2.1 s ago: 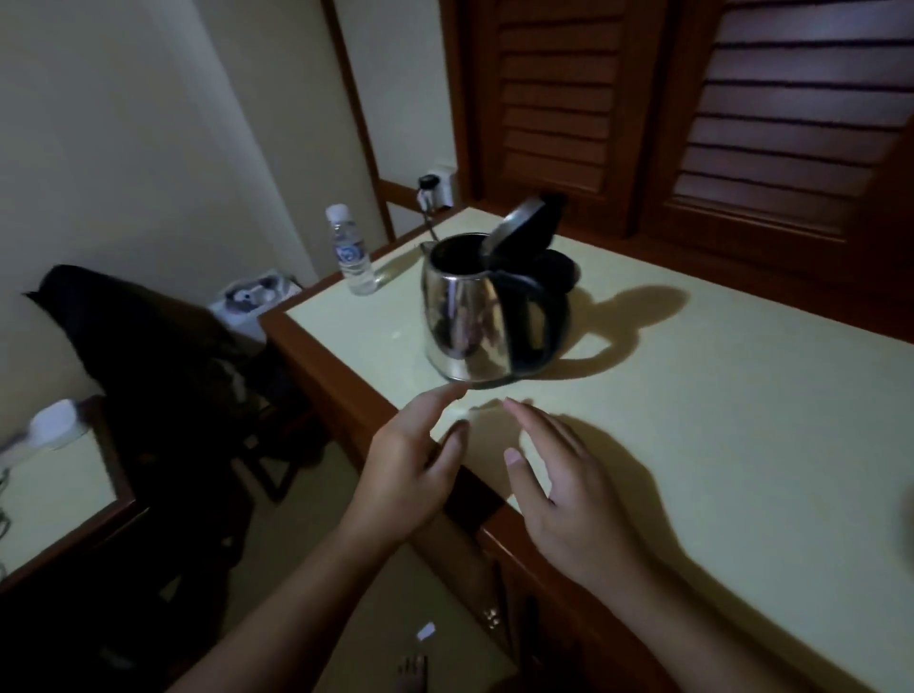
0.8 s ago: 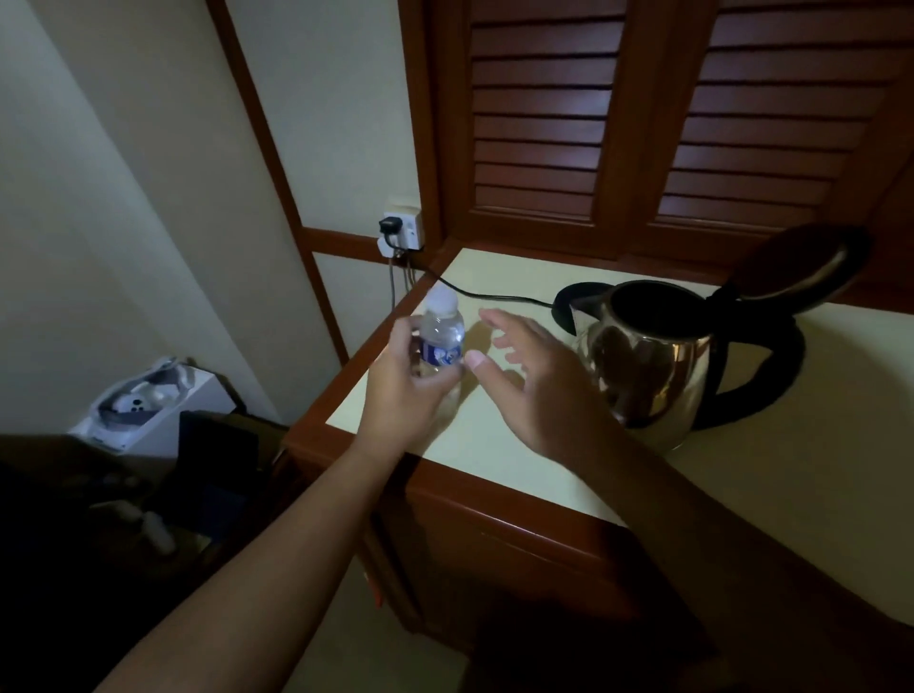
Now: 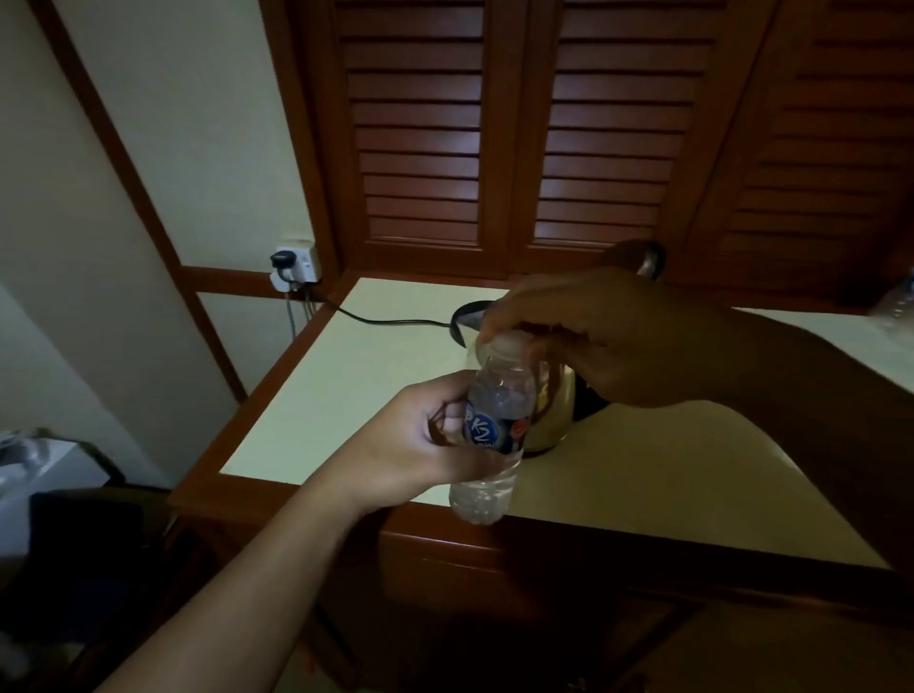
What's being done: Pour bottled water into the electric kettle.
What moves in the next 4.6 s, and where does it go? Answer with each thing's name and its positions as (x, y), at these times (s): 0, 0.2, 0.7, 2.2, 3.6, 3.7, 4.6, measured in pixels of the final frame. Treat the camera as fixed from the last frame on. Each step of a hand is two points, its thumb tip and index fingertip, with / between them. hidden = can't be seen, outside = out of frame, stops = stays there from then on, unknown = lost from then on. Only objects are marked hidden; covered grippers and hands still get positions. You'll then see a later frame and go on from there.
clear water bottle with blue label: (494, 429) (522, 438) (517, 416) (466, 277) (471, 278) (472, 295) (497, 472)
white bottle cap: (507, 346) (546, 357) (587, 370) hidden (605, 449) (606, 448) (574, 451)
left hand: (494, 466)/(506, 410) (519, 473)/(538, 404) (534, 451)/(523, 373) (446, 290)/(508, 245) (445, 308)/(498, 239) (467, 309)/(496, 238) (518, 495)/(505, 434)
right hand: (533, 340)/(482, 334) (577, 358)/(512, 344) (582, 390)/(578, 356) (587, 449)/(623, 409) (600, 452)/(601, 436) (596, 452)/(601, 429) (567, 468)/(560, 422)

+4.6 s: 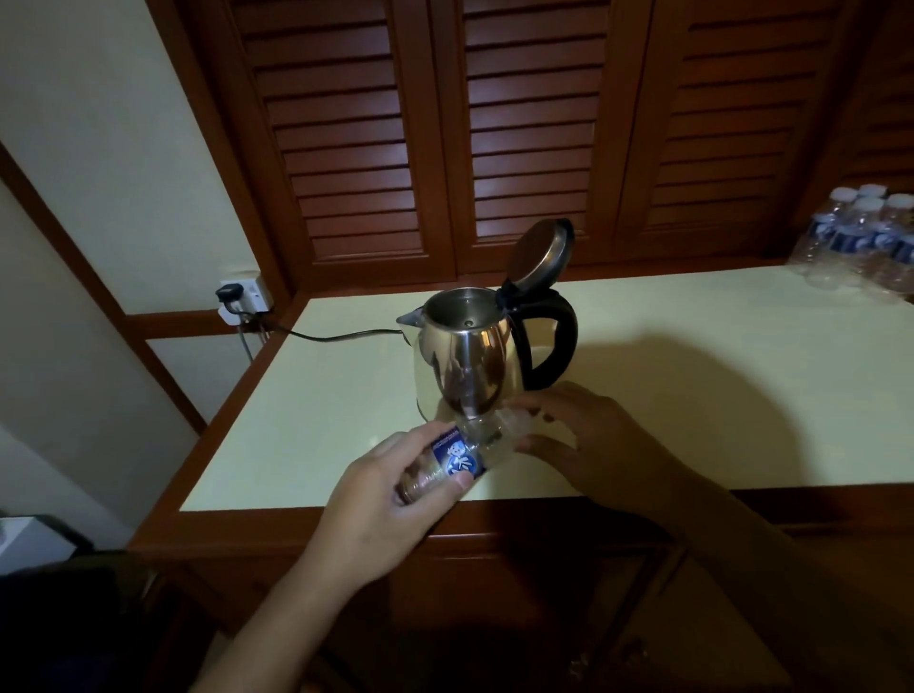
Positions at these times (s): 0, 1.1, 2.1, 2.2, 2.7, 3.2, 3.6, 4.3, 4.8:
clear water bottle with blue label: (451, 457) (421, 498) (556, 415) (588, 409) (765, 373) (892, 289) (877, 264) (869, 262) (877, 253)
white bottle cap: (517, 423) (525, 449) (594, 363) (623, 364) (799, 317) (897, 245) (874, 231) (865, 229) (879, 225)
left hand: (469, 474)/(453, 420) (429, 447)/(461, 524) (575, 434)/(556, 385) (598, 440)/(594, 385) (776, 401)/(773, 360) outside/(890, 279) (908, 276)/(883, 254) (836, 213)/(809, 215) (873, 193)/(861, 218)
right hand: (516, 442)/(505, 400) (532, 436)/(498, 399) (593, 347)/(599, 389) (628, 341)/(611, 368) (821, 317)/(791, 311) outside outside outside (913, 217)/(891, 207)

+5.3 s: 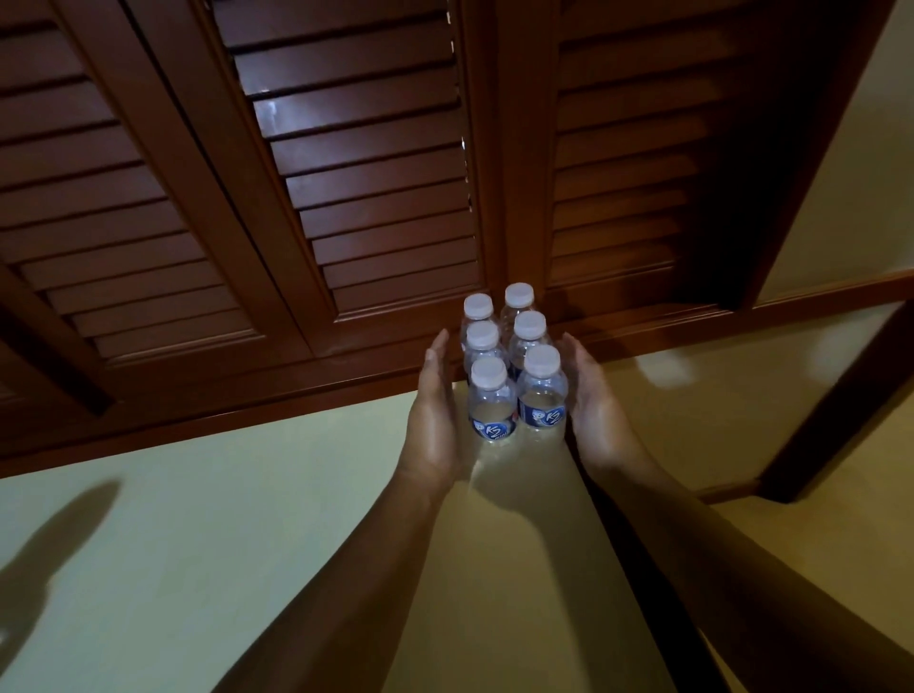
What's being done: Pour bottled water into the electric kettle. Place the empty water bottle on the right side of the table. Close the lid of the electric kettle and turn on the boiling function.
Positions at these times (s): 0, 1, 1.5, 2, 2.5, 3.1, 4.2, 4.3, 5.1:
left hand: (440, 346)/(456, 334) (497, 462)/(465, 423) (252, 651)/(238, 568) outside outside outside outside outside outside
right hand: (578, 354)/(558, 337) (558, 463)/(581, 419) (296, 634)/(288, 562) outside outside outside outside outside outside

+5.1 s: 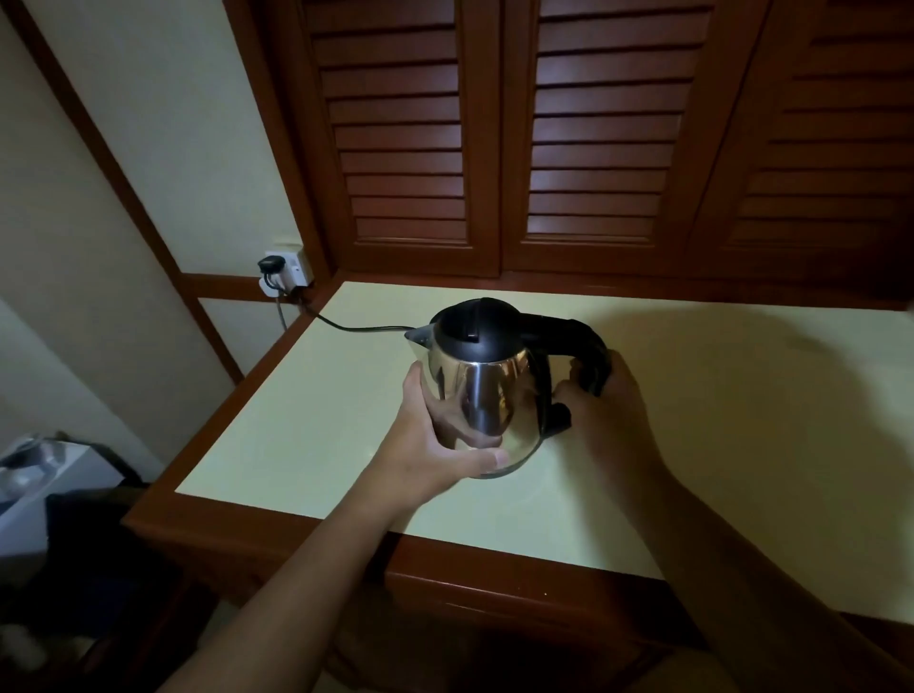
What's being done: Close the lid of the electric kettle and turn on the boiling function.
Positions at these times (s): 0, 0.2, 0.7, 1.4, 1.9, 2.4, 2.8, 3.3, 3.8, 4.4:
steel electric kettle: (481, 389) (479, 388) (464, 295) (467, 277) (473, 279) (472, 281) (468, 284) stops
left hand: (506, 458)/(446, 358) (509, 450)/(444, 354) (481, 337)/(438, 263) (470, 304)/(437, 252) (474, 309)/(440, 255) (475, 318)/(442, 258) (470, 323)/(439, 263) (469, 325)/(440, 262) (437, 363)/(434, 288) (432, 368)/(427, 293)
right hand: (567, 390)/(569, 368) (566, 382)/(563, 367) (529, 283)/(527, 270) (518, 265)/(518, 258) (528, 269)/(525, 256) (531, 272)/(523, 260) (525, 273)/(519, 262) (525, 271)/(539, 241) (517, 265)/(530, 222) (510, 274)/(527, 219)

